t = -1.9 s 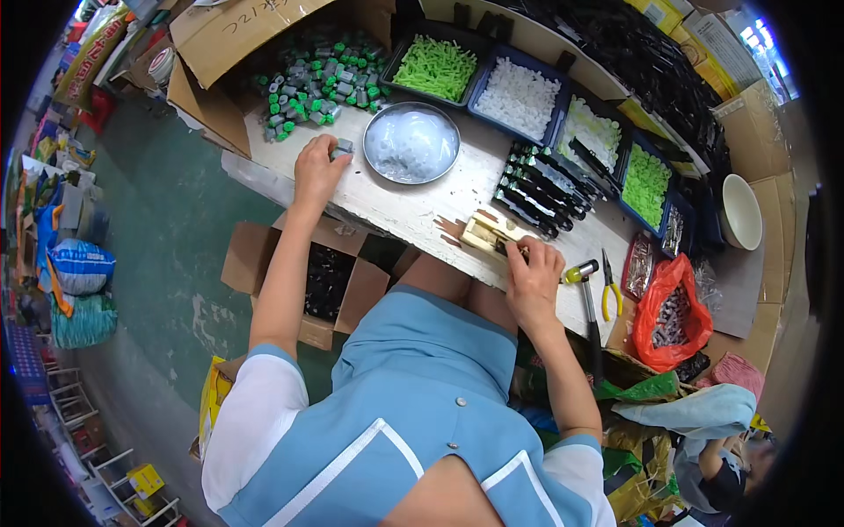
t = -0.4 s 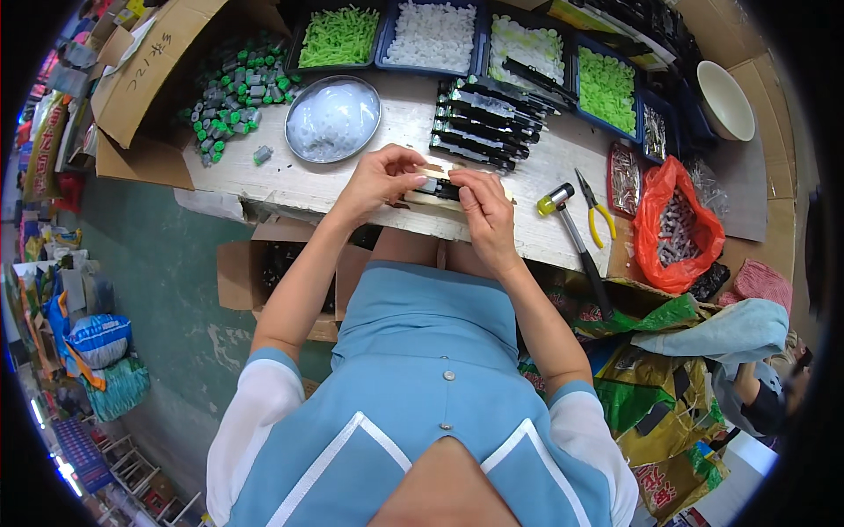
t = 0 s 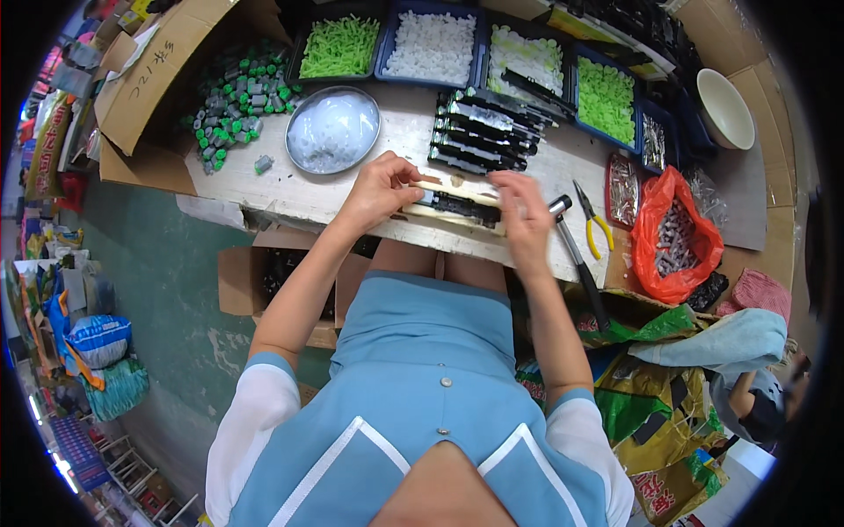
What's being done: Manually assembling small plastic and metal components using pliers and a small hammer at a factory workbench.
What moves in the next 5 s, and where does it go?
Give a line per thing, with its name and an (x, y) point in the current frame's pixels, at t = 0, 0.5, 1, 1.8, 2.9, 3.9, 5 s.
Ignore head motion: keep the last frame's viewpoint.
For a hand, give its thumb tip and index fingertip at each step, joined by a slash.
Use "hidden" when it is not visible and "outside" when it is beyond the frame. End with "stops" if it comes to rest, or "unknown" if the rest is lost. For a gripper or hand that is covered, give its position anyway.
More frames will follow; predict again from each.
small white plastic piece: hidden hidden (422, 49) (467, 211) (451, 201) (453, 197) hidden
left hand: (421, 194)/(417, 184) (438, 65)/(433, 50) (422, 50)/(428, 42) (465, 216)/(470, 194) (447, 205)/(455, 189) (450, 202)/(458, 189) (438, 202)/(433, 187)
right hand: (504, 190)/(497, 181) (619, 186)/(620, 182) (624, 187)/(621, 176) (480, 196)/(478, 189) (474, 209)/(465, 202) (465, 206)/(466, 196) (480, 192)/(478, 186)

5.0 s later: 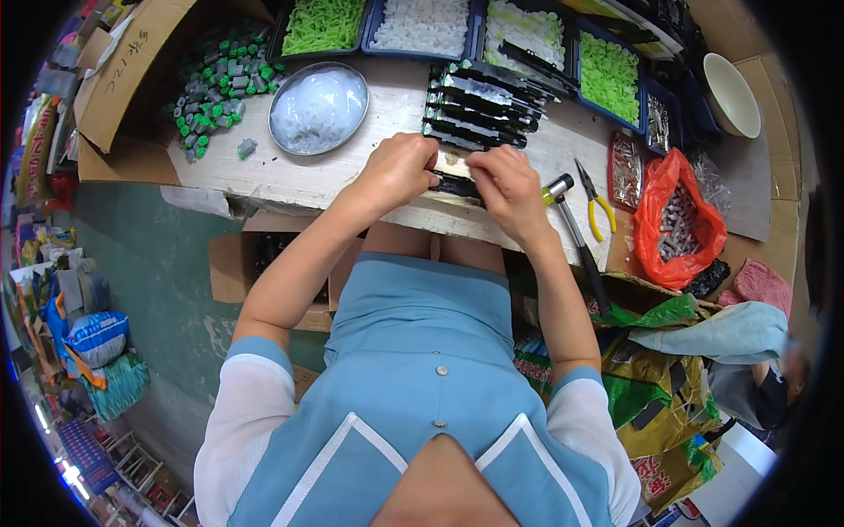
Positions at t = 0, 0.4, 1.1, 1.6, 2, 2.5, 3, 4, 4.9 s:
small whitish plastic lever: hidden hidden (510, 53) (471, 195) (457, 187) hidden hidden hidden hidden
small green plastic lever: hidden hidden hidden hidden hidden hidden hidden (598, 68) (468, 198)
left hand: (431, 181)/(425, 166) (495, 49)/(501, 44) (513, 46)/(514, 43) (462, 194)/(467, 187) (449, 187)/(455, 185) (437, 193)/(441, 172) (436, 191)/(440, 175) (603, 76)/(605, 67) (464, 209)/(461, 194)
right hand: (476, 171)/(473, 165) (563, 172)/(560, 167) (566, 163)/(568, 161) (488, 178)/(487, 177) (466, 181)/(464, 176) (460, 193)/(459, 187) (502, 181)/(500, 172) (617, 169)/(619, 168) (487, 175)/(488, 185)

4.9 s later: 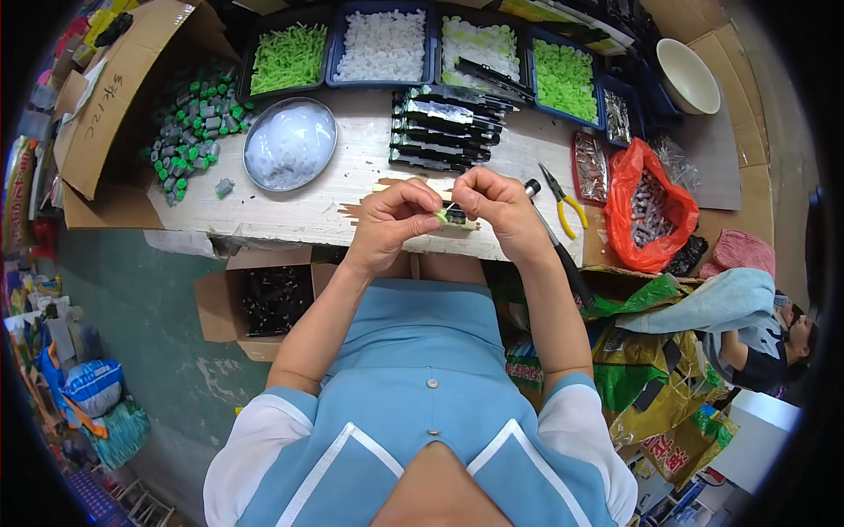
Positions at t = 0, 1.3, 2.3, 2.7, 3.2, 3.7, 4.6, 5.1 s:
small green plastic lever: (442, 215) (428, 205) hidden hidden (423, 204) stops
thin green plastic rod: hidden hidden hidden hidden hidden (282, 54) (285, 165) (314, 168)
left hand: (438, 225)/(434, 212) (414, 209)/(412, 201) (419, 212)/(420, 199) (422, 212)/(421, 207) (331, 84)/(325, 70) (290, 56)/(288, 50) (281, 169)/(281, 168) (302, 168)/(305, 160)
right hand: (457, 191)/(459, 200) (442, 208)/(443, 205) (613, 170)/(614, 160) (634, 211)/(640, 201) (636, 200)/(640, 195) (639, 200)/(641, 196) (648, 185)/(651, 181) (535, 198)/(533, 178)

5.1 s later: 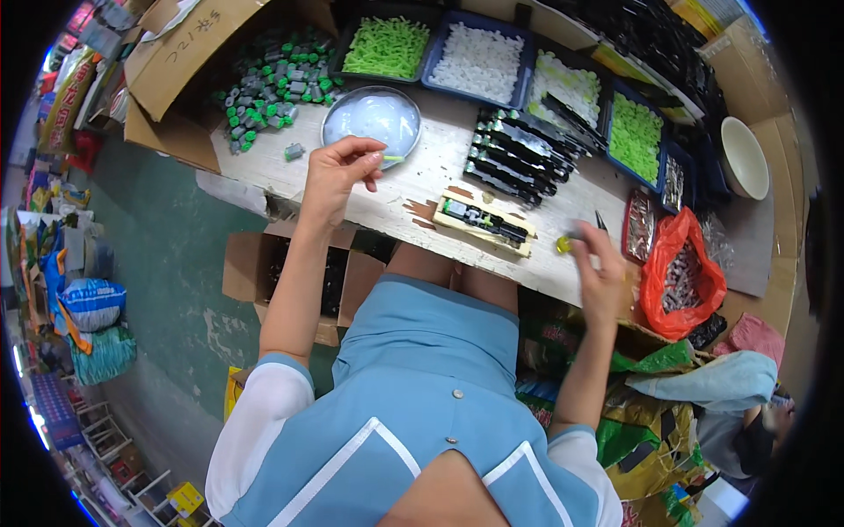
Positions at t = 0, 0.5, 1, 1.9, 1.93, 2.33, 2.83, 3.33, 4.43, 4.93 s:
black plastic cover shell: hidden hidden hidden hidden hidden hidden hidden hidden (677, 88) (534, 199)
thin green plastic rod: (392, 158) (472, 201) (476, 215) (491, 220) stops
small grey cylinder: (575, 236) (496, 217) (490, 220) (509, 229) stops
left hand: (380, 155)/(384, 148) (458, 194)/(465, 190) (469, 201)/(472, 202) (479, 227)/(483, 210) (479, 227)/(484, 210) (480, 228)/(481, 217) (478, 227)/(480, 223) (474, 232)/(476, 228) (472, 233)/(474, 229) (447, 216)/(451, 200)
right hand: (586, 241)/(589, 222) (500, 231)/(503, 217) (499, 240)/(500, 224) (519, 236)/(521, 234) (519, 235)/(520, 234) (516, 235)/(522, 235) (515, 234)/(529, 235) (658, 115)/(658, 113) (671, 85)/(673, 92) (537, 229)/(536, 214)

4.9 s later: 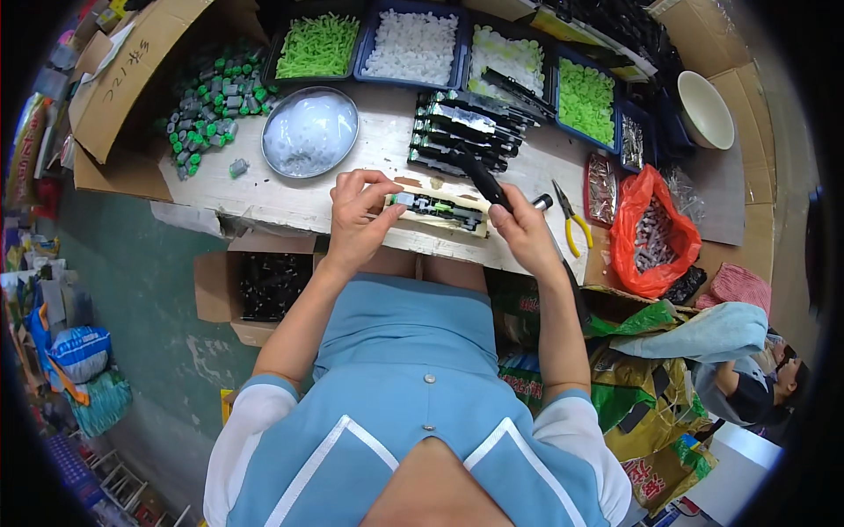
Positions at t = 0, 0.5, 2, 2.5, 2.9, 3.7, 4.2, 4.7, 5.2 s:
small hammer with yellow face and black grip: (562, 261) (562, 261) (528, 261) (524, 268) (538, 260) (504, 239) (500, 208) (498, 209) (538, 261)
black plastic cover shell: (483, 179) (430, 202) (442, 209) stops
left hand: (399, 208)/(400, 191) (401, 210)/(402, 176) (397, 212)/(441, 208) (404, 215)/(442, 209) (403, 214)/(441, 209) (400, 204)/(433, 162) (435, 247)/(453, 224) (435, 251)/(451, 227) (433, 243)/(451, 226)
right hand: (493, 208)/(491, 193) (447, 217)/(456, 194) (499, 234)/(505, 226) (486, 241)/(497, 242) (507, 224)/(513, 224) (476, 209)/(474, 193) (461, 180)/(462, 159) (457, 183)/(462, 183) (514, 227)/(516, 213)

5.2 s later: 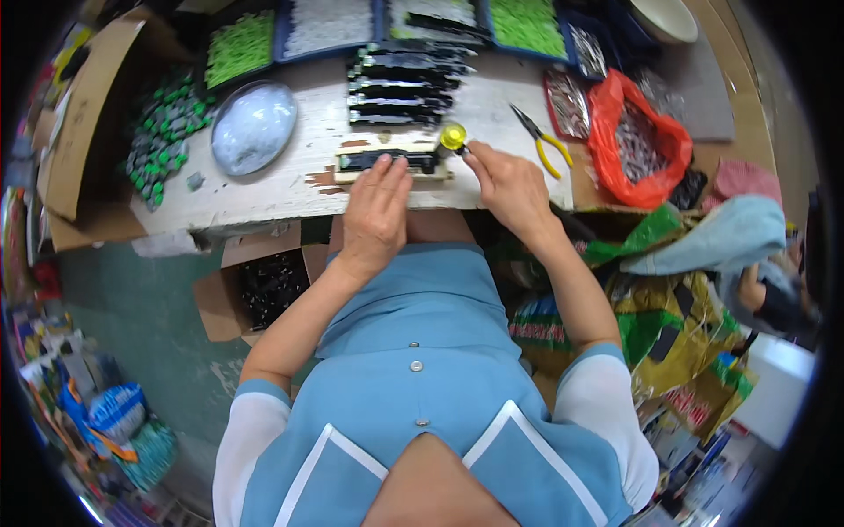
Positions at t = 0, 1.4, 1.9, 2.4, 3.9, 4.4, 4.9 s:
small hammer with yellow face and black grip: (508, 187) (528, 143) stops
black plastic casing with inner slots: (390, 166) (363, 219) (356, 206) (364, 203) (341, 227) (381, 252) (390, 250)
black plastic cover shell: (390, 161) (369, 221) (360, 206) (368, 203) (343, 226) (382, 251) (390, 250)
left hand: (396, 199)/(408, 176) (362, 195)/(376, 168) (358, 193)/(370, 164) (368, 194)/(379, 168) (347, 215)/(351, 193) (384, 257)/(389, 235) (392, 254)/(393, 242)
right hand: (473, 158)/(472, 144) (590, 232)/(590, 220) (563, 204)/(562, 192) (554, 205)/(553, 194) (497, 252)/(493, 242) (505, 223)/(506, 222) (471, 261)/(472, 258)

